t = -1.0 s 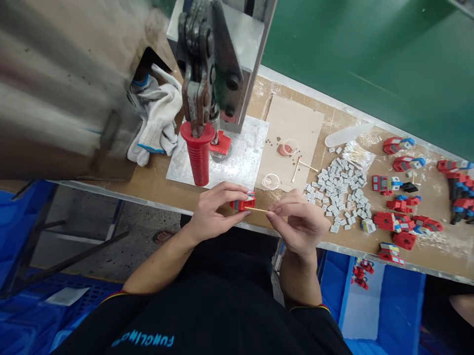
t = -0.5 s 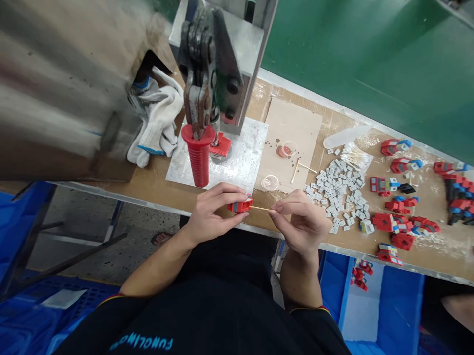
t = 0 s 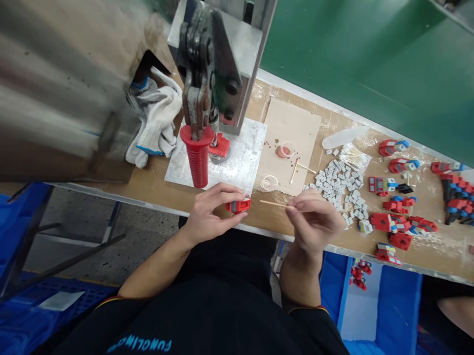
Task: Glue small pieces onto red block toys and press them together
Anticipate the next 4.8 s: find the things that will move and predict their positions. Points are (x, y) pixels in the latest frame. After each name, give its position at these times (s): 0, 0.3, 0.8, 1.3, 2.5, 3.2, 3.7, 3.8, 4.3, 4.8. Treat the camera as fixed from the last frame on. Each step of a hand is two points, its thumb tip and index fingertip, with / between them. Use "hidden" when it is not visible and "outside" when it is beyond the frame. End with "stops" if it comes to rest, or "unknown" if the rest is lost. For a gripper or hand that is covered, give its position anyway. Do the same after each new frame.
red block toy body with windows: (238, 205) (236, 201) (237, 201) (240, 207) (226, 198) (218, 204) (221, 206) (224, 207) (245, 221) (239, 221)
wooden cotton swab: (276, 204) (282, 184) (280, 185) (264, 207) (273, 189) stops
gray, yellow and blue toy piece: (365, 226) (365, 226) (365, 226) (365, 226) (365, 226) (365, 226) (369, 226) (364, 227) (324, 250) (253, 241)
left hand: (247, 210)/(247, 201) (245, 209)/(242, 196) (246, 208)/(243, 197) (249, 213)/(249, 202) (230, 205)/(223, 196) (221, 208)/(214, 197) (224, 208)/(215, 198) (227, 210)/(219, 200) (249, 236)/(245, 215) (243, 244)/(248, 226)
right hand: (284, 203)/(290, 212) (285, 182)/(284, 190) (285, 185)/(285, 192) (268, 207)/(273, 217) (307, 185)/(311, 178) (339, 194)/(336, 189) (371, 223)/(369, 219) (355, 224)/(358, 217) (318, 250)/(326, 242) (251, 248)/(256, 231)

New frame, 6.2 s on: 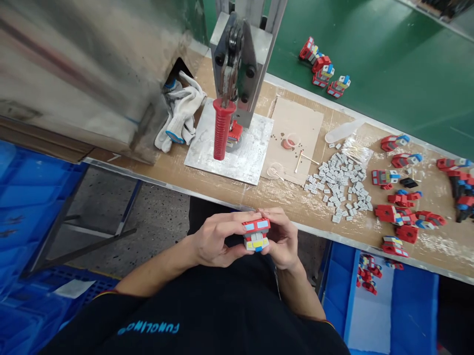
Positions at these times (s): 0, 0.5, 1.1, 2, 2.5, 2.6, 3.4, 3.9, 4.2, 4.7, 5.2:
red block toy body with windows: (256, 227) (255, 218) (249, 227) (251, 238) (245, 241) (243, 243) (177, 204) (158, 201) (159, 205) (165, 209) (191, 209)
gray, yellow and blue toy piece: (257, 243) (241, 219) (250, 242) (248, 256) (241, 258) (238, 260) (163, 212) (143, 211) (144, 214) (153, 218) (181, 218)
assembled red block toy with gray and yellow base: (234, 131) (234, 131) (234, 131) (234, 131) (234, 131) (234, 131) (234, 131) (234, 131) (234, 131) (229, 160) (273, 197)
left hand: (252, 252)/(253, 232) (234, 214)/(251, 213) (252, 263)/(245, 218) (256, 277)/(255, 232) (252, 277)/(249, 231) (250, 280)/(247, 232) (150, 211)/(176, 190) (130, 209)/(159, 185) (133, 211)/(159, 190) (141, 216)/(164, 194) (172, 215)/(188, 194)
right hand: (258, 252)/(257, 216) (233, 228)/(248, 199) (251, 252)/(255, 212) (247, 255)/(252, 264) (245, 255)/(245, 265) (245, 255)/(241, 263) (217, 176)/(230, 162) unknown

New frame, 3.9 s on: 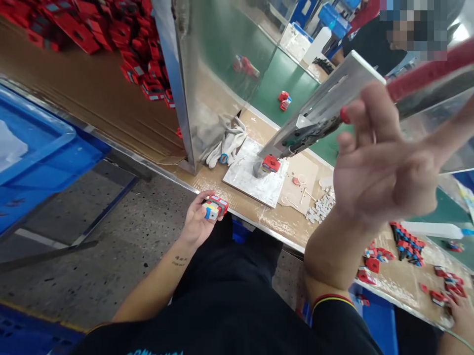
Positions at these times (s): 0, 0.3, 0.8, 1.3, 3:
red block toy body with windows: (218, 205) (216, 209) (220, 213) (240, 217) (251, 168)
gray, yellow and blue toy piece: (210, 211) (208, 215) (213, 219) (233, 222) (251, 178)
assembled red block toy with gray and yellow base: (271, 164) (271, 164) (273, 185) (304, 214) (374, 184)
red-handled press lever: (415, 81) (406, 66) stops
left hand: (205, 207)/(213, 193) (203, 210)/(211, 197) (210, 215)/(216, 201) (234, 218)/(234, 204) (255, 186)/(249, 166)
right hand: (409, 158)/outside (306, 171)/(315, 161) (273, 185)/(279, 184) (318, 217)/(318, 218) (382, 156)/(384, 153)

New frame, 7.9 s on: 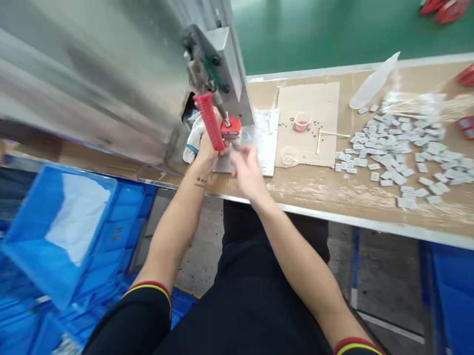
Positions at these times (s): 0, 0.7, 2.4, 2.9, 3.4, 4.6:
left hand: (219, 108)/(223, 128) (222, 110)/(219, 124) (126, 233)/(130, 237) (155, 150)/(153, 120) (155, 139)/(156, 117) (49, 133)/(67, 142)

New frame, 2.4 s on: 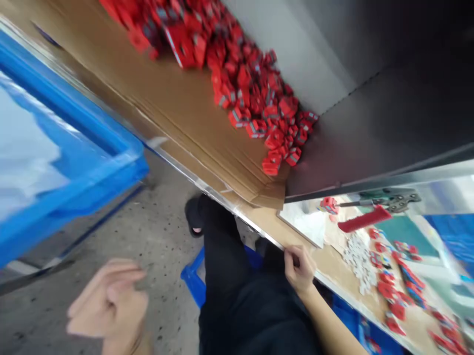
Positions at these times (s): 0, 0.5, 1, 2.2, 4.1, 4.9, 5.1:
pile of small gray pieces: (360, 261) (360, 261) (360, 261) (360, 261) (360, 261) (347, 241) (344, 238)
left hand: (132, 265)/(141, 276) (268, 174)/(282, 147) (268, 161)/(279, 142) (280, 113)/(263, 125) (313, 258)/(303, 249) (350, 303)/(351, 308) (349, 309)/(350, 316)
right hand: (289, 248)/(284, 253) (291, 250)/(286, 252) (291, 254)/(285, 253) (287, 262)/(283, 259) (331, 280)/(330, 270) (356, 248)/(360, 246) (353, 249)/(356, 247)

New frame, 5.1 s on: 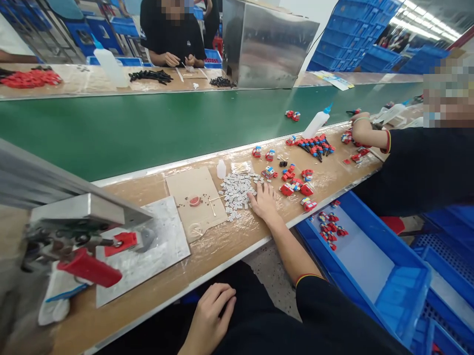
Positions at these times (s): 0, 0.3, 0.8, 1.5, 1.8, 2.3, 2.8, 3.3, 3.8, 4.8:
red block toy with yellow and blue trim: (308, 205) (308, 205) (308, 205) (308, 205) (308, 205) (308, 205) (308, 205) (308, 205) (315, 198) hidden
left hand: (230, 296)/(237, 297) (230, 297)/(237, 298) (228, 300)/(235, 301) (226, 300)/(231, 299) (227, 300)/(232, 298) (224, 301)/(228, 299) (223, 302)/(227, 299) (224, 305)/(228, 302) (230, 306)/(233, 303) (228, 299)/(231, 296)
right hand: (248, 194)/(255, 184) (252, 192)/(259, 184) (246, 189)/(252, 180) (264, 197)/(274, 191) (257, 198)/(264, 190) (240, 187)/(247, 177) (241, 180)/(246, 173) (243, 185)/(247, 175) (289, 198)/(309, 188) (269, 171)/(272, 162)

